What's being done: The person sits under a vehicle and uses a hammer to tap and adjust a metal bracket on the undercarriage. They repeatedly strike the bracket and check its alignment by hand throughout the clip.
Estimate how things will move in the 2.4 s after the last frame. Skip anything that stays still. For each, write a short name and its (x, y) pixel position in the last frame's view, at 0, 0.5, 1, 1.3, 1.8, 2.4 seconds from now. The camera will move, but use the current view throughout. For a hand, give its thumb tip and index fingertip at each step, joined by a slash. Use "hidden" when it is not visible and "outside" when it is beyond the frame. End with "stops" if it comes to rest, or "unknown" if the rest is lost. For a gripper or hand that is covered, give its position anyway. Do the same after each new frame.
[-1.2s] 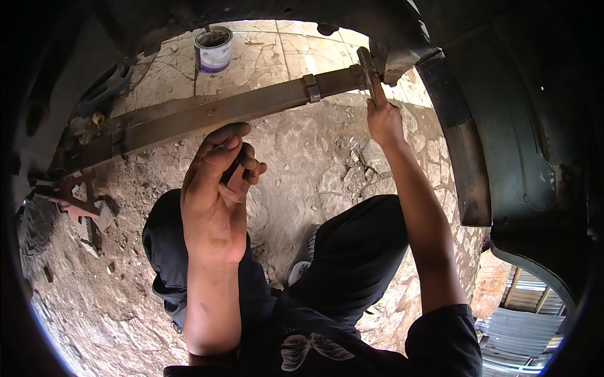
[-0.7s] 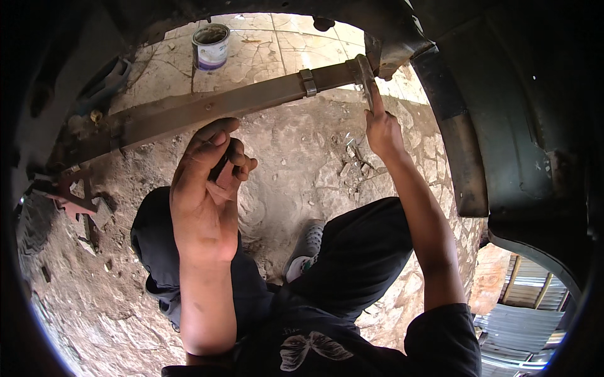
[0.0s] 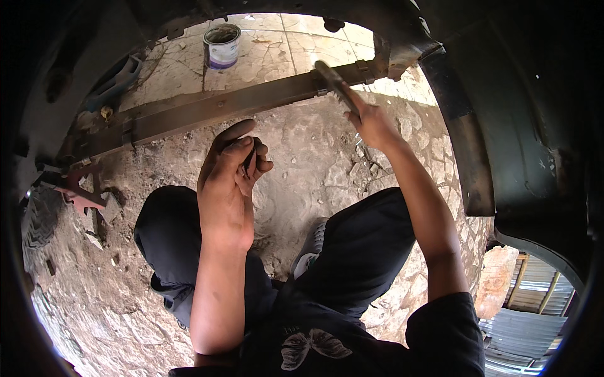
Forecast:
wire brush with dark wooden handle: (338, 87) (294, 168) (287, 161) (296, 177) stops
folded reddish sandpaper: (248, 166) (242, 173) (256, 166) (272, 165) (273, 171) (274, 172)
left hand: (241, 144)/(247, 126) (238, 162)/(235, 139) (250, 161)/(252, 143) (274, 166)/(272, 151) (277, 175)/(272, 164) (264, 171)/(262, 161)
right hand: (349, 115)/(346, 85) (318, 186)/(304, 156) (307, 177)/(295, 149) (299, 162)/(289, 143) (290, 173)/(283, 169) (286, 178)/(285, 169)

